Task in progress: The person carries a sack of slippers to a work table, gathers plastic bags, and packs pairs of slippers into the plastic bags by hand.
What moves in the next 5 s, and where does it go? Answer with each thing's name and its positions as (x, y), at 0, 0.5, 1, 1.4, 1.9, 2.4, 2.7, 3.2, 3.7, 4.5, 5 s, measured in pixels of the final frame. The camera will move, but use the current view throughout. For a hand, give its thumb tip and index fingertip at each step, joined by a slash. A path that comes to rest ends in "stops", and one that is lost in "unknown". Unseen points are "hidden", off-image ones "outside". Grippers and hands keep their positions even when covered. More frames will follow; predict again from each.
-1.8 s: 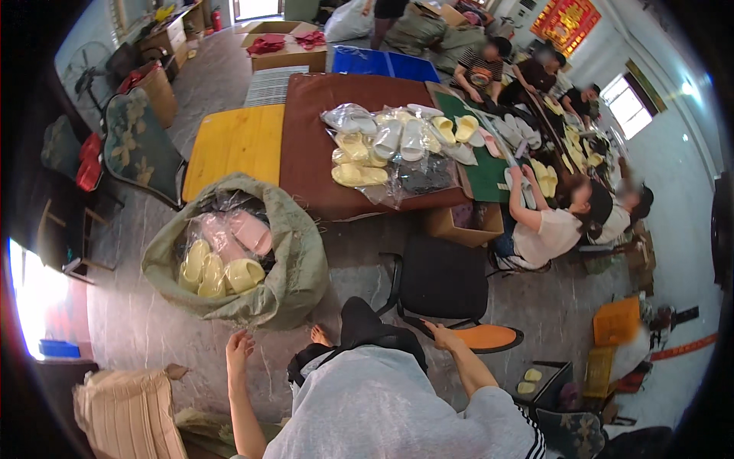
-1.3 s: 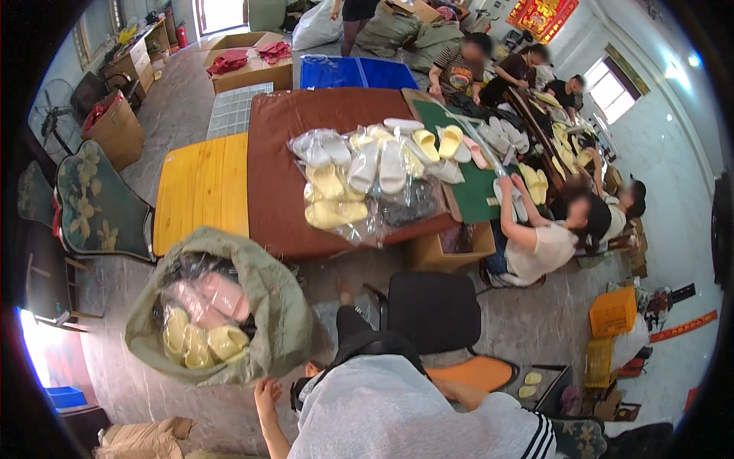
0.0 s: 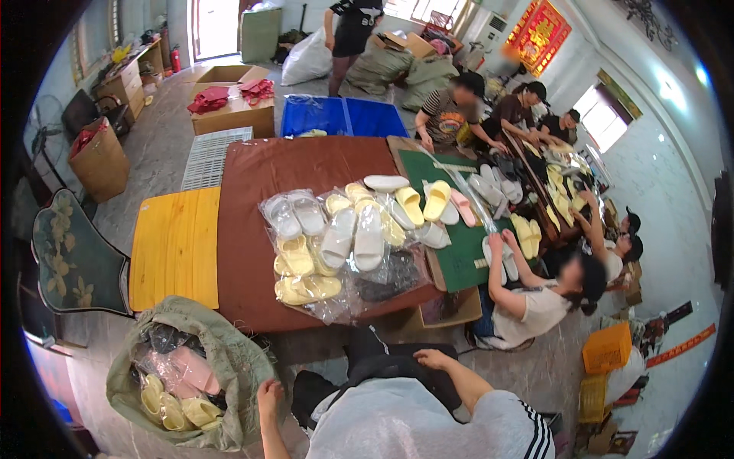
black padded chair: (424, 367) (398, 365) (401, 402) (406, 404) (387, 393) (398, 371) (412, 368) (417, 366) (416, 375) (402, 368) (412, 368)
left hand: (274, 384)/(274, 378) (349, 359)/(348, 359) (373, 384)/(350, 376) (376, 385)/(365, 387) (355, 343)/(345, 343) (357, 343)/(341, 340) (352, 342)/(337, 338) (360, 335)/(343, 315) (358, 343)/(343, 335) (321, 357)/(304, 356) (324, 350)/(318, 336)
right hand: (417, 362)/(412, 355) (416, 333)/(411, 331) (406, 363)/(403, 359) (422, 368)/(419, 364) (401, 354)/(397, 348) (417, 347)/(415, 336) (429, 352)/(437, 356) (431, 353)/(435, 355) (431, 368)/(439, 374) (407, 349)/(421, 348) (426, 314)/(424, 320)

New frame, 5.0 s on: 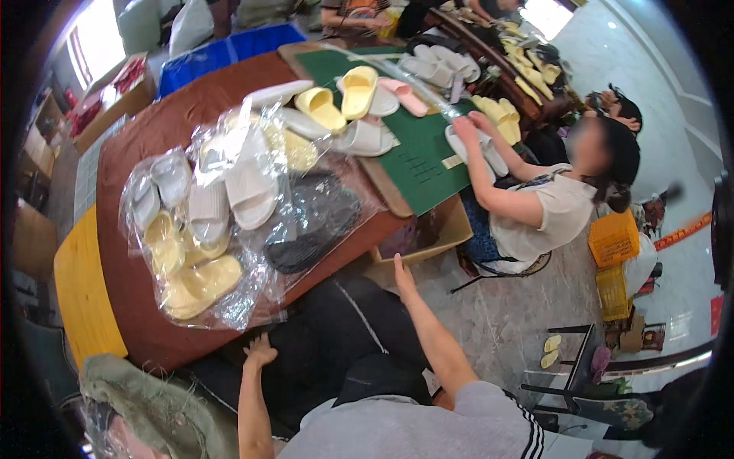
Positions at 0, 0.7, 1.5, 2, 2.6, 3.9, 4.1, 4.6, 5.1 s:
black padded chair: (401, 339) (395, 338) (388, 337) (388, 315) (382, 310) hidden hidden hidden hidden
pair of white slippers: (233, 189) (233, 189) (233, 189) (233, 189) (233, 189) (233, 205) (262, 249) (259, 276) (268, 312)
clear plastic bag: (235, 199) (235, 199) (235, 199) (235, 199) (235, 199) (237, 207) (268, 252) (267, 280) (274, 313)
left hand: (273, 352)/(263, 332) (273, 346)/(263, 331) (277, 364)/(267, 356) (277, 343)/(271, 336) (275, 358)/(263, 340) (235, 231)/(239, 226) (246, 292)/(240, 281) (249, 321)/(229, 299) (254, 356)/(239, 321)
right hand: (395, 254)/(398, 262) (398, 254)/(400, 256) (390, 328)/(416, 320) (387, 307)/(407, 301) (391, 305)/(407, 299) (276, 248)/(286, 196) (320, 287)/(303, 262) (314, 228)/(306, 218) (307, 284)/(290, 258)

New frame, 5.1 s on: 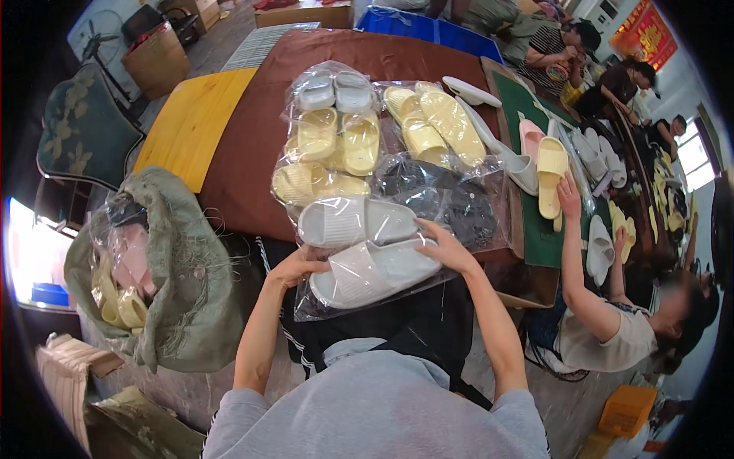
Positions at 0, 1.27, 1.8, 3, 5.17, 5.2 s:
pair of white slippers: (367, 248) (435, 245) (475, 256) (532, 143) stops
pair of black slippers: (436, 197) (436, 197) (436, 197) (436, 197) (532, 250) (541, 246)
clear plastic bag: (370, 252) (403, 243) (400, 243) (437, 236) (408, 279) (408, 279)
clear plastic bag: (442, 201) (442, 201) (442, 201) (442, 201) (410, 230) (410, 235)
left hand: (327, 271)/(334, 237) (316, 206)/(318, 207) (315, 219)/(316, 218) (366, 243)/(367, 229) (323, 257)/(331, 238) (324, 261)/(334, 243)
right hand: (417, 250)/(416, 221) (464, 277)/(464, 265) (507, 275)/(508, 263) (504, 207)/(498, 197) (568, 282)/(573, 272) (574, 281)/(579, 271)

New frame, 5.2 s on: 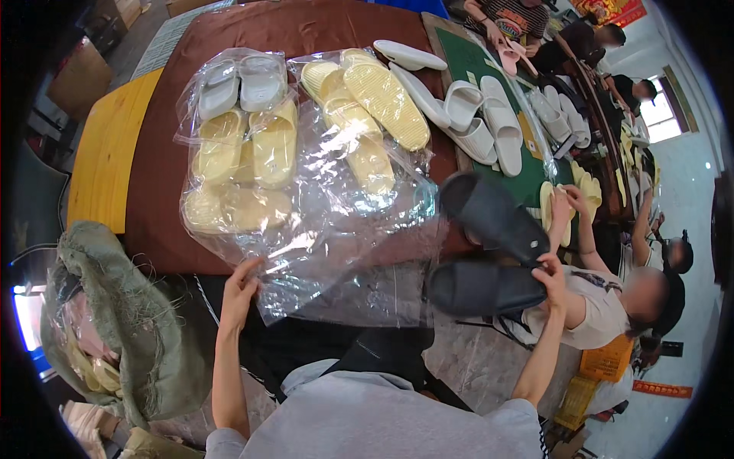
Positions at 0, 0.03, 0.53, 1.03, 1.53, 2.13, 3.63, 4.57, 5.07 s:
pair of black slippers: (490, 247) (500, 240) (507, 122) (514, 139) stops
pair of yellow slippers: (374, 124) (374, 124) (374, 124) (370, 115) (333, 273) (337, 276) (336, 275) (375, 264) (456, 233)
clear plastic bag: (344, 241) (344, 246) (345, 273) (341, 274) (333, 273) stops
clear plastic bag: (374, 131) (374, 131) (374, 131) (362, 120) (341, 274) (341, 279) (339, 275) (327, 282) (316, 259)
left hand: (256, 286)/(260, 263) (258, 289)/(264, 268) (265, 318)/(284, 300) (273, 322)/(288, 293) (265, 280)/(279, 274) (270, 289)/(273, 283) (281, 279)/(281, 276) (262, 301)/(251, 284) (229, 299)/(239, 304)
right hand: (532, 272)/(537, 260) (539, 269)/(544, 258) (485, 154)/(497, 145) (410, 111)/(420, 98) (402, 323)/(384, 317) (421, 260)/(423, 234) (389, 264)/(383, 256) (425, 244)/(431, 224) (499, 224)/(505, 211)

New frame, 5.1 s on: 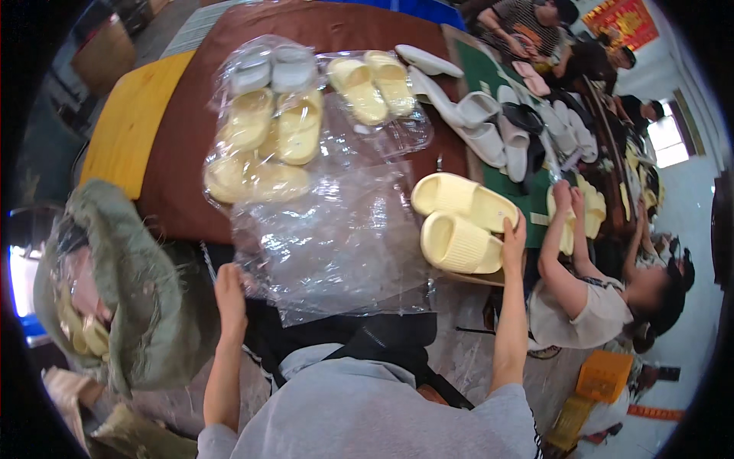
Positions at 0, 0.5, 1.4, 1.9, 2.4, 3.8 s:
pair of yellow slippers: (463, 224) (539, 112) (501, 133) stops
clear plastic bag: (327, 238) (345, 236) (336, 240) (338, 246) (339, 242) (351, 243)
left hand: (236, 268)/(246, 274) (271, 274)/(278, 278) (285, 273)/(271, 255) (278, 198)/(281, 206) (246, 206)/(242, 206) (309, 196)/(305, 189)
right hand: (504, 218)/(510, 208) (560, 144)/(565, 157) (337, 205)/(337, 197) (347, 212)/(354, 194) (343, 218)/(351, 201) (366, 202)/(374, 197)

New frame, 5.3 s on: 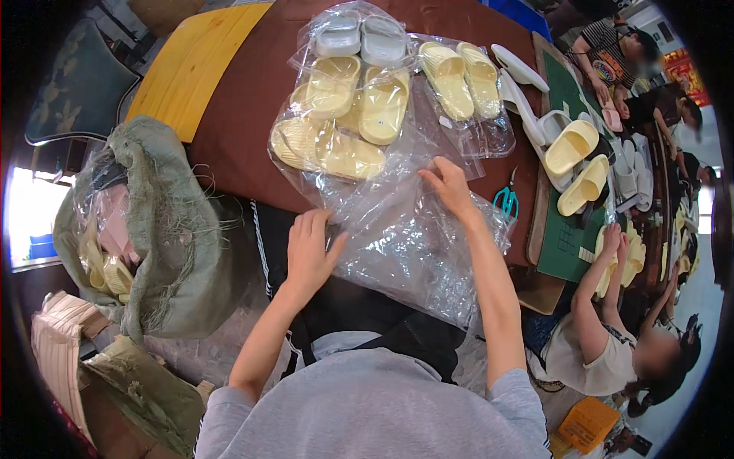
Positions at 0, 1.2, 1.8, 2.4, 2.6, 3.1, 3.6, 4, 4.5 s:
bagged pair of yellow slippers: (461, 80) (461, 80) (461, 80) (461, 80) (461, 80) (461, 80) (452, 74) (467, 61) (449, 188)
clear plastic bag: (407, 252) (403, 249) (409, 249) (441, 202) (409, 153) (188, 67) (185, 87) (196, 63) (196, 63)
clear plastic bag: (407, 239) (406, 238) (418, 238) (454, 192) (411, 140) (188, 64) (185, 85) (197, 61) (197, 61)
clear plastic bag: (409, 234) (409, 235) (425, 234) (460, 186) (413, 133) (188, 61) (185, 83) (198, 60) (198, 60)
left hand: (344, 239)/(331, 219) (334, 219)/(333, 216) (338, 225)/(342, 221) (370, 203)/(382, 191) (304, 152)/(321, 139) (153, 115)/(155, 113) (164, 115)/(168, 114) (172, 102)/(170, 98) (384, 234)/(381, 225)
right hand: (421, 174)/(436, 173) (459, 258)/(471, 239) (474, 271)/(478, 262) (508, 221)/(509, 219) (531, 181)/(525, 173) (461, 138)/(465, 134) (460, 137)/(458, 135) (520, 94)/(508, 92) (408, 281)/(397, 249)

